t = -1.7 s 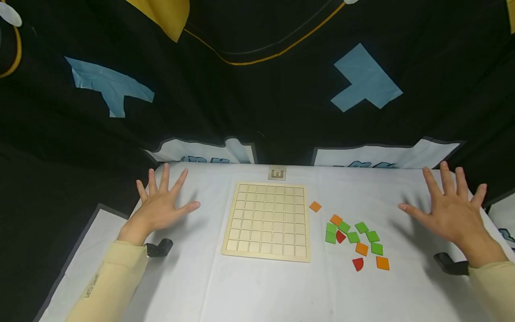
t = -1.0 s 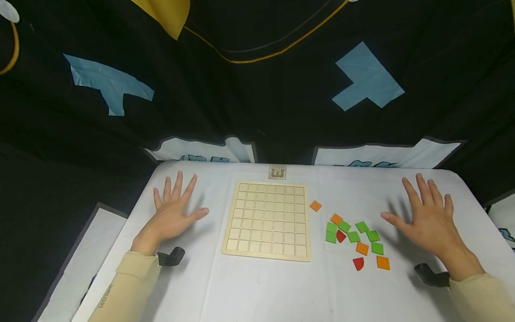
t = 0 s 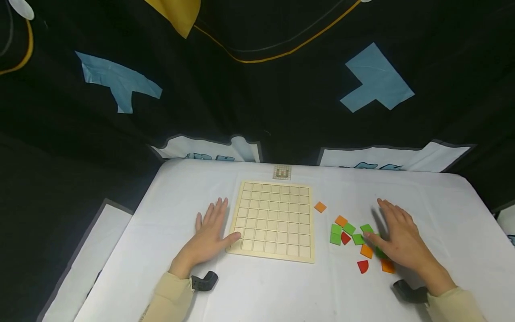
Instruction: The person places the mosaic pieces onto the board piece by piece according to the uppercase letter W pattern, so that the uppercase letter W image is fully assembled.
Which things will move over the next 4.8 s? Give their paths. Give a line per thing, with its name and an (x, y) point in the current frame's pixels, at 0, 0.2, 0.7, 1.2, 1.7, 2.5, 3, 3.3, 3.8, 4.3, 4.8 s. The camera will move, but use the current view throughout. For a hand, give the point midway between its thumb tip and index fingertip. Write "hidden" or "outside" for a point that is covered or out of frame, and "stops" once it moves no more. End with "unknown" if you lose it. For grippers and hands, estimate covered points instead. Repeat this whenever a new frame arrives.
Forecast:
green square tile: (367, 229) (367, 229) (367, 229) (367, 230) (366, 228) (367, 227) (358, 219) (351, 215) (340, 212) (326, 209) (312, 210)
left hand: (228, 215) (231, 218) (234, 222) (237, 227) unknown
right hand: (364, 215) (362, 218) (362, 230) (359, 232) (361, 231) (362, 230) (353, 221) (346, 217) (335, 213) (322, 210) (308, 209)

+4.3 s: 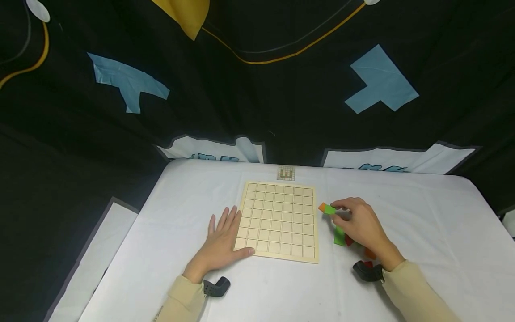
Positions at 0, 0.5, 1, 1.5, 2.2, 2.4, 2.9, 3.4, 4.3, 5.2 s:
green square tile: (330, 209) (316, 210) (306, 209) (302, 208) stops
right hand: (326, 211) (312, 210) (301, 209) (297, 207) (294, 207) (294, 207) (294, 207) (294, 205) (317, 199) (319, 206)

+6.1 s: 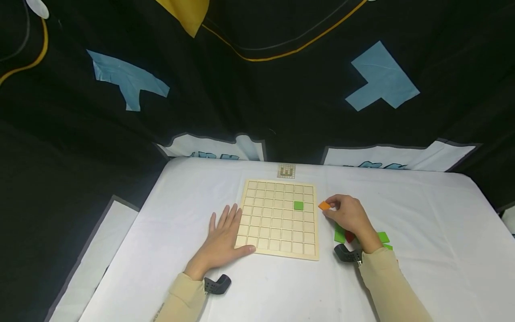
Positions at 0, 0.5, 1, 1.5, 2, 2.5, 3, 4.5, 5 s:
orange square tile: (324, 206) (325, 206) (326, 205) (324, 203) (320, 203) (315, 206) (309, 209) (299, 215) (298, 215)
right hand: (319, 206) (321, 207) (321, 206) (320, 204) (316, 204) (311, 206) (304, 209) (295, 215) (294, 214)

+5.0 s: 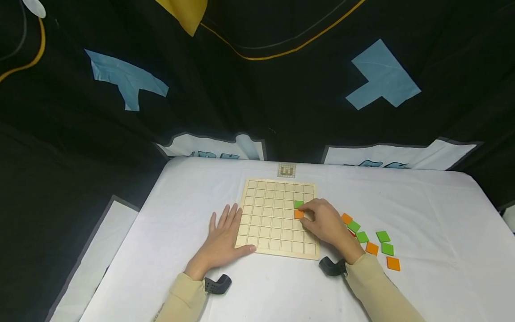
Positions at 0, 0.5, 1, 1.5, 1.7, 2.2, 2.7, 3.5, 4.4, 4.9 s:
right hand: (294, 214) (294, 214) (294, 214) (304, 211) (311, 211) (330, 216) (336, 228) (335, 239) (336, 237) (335, 233)

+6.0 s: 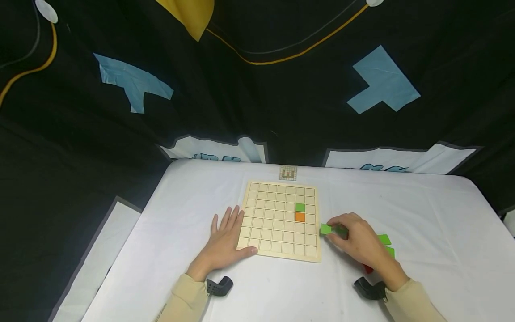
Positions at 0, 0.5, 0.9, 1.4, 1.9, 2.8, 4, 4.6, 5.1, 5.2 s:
green square tile: (326, 229) (316, 229) (310, 229) (304, 228) (301, 226) stops
right hand: (321, 230) (311, 229) (305, 229) (299, 227) (296, 226) (295, 226) (304, 229) (338, 235) (357, 252) (359, 255)

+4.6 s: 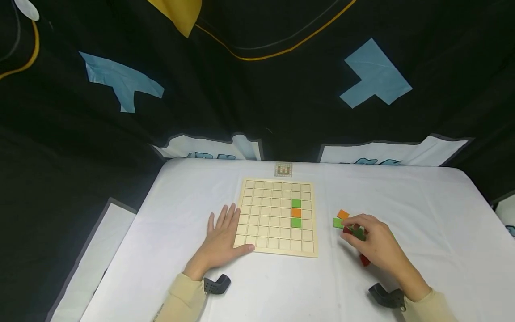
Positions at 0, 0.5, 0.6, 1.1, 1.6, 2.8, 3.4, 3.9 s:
red quarter-circle tile: (365, 260) (365, 260) (365, 260) (365, 260) (366, 259) (364, 259) (359, 254) (347, 249)
right hand: (334, 230) (353, 247) (355, 249) (357, 260) (358, 259) (353, 261) (347, 254) (337, 249)

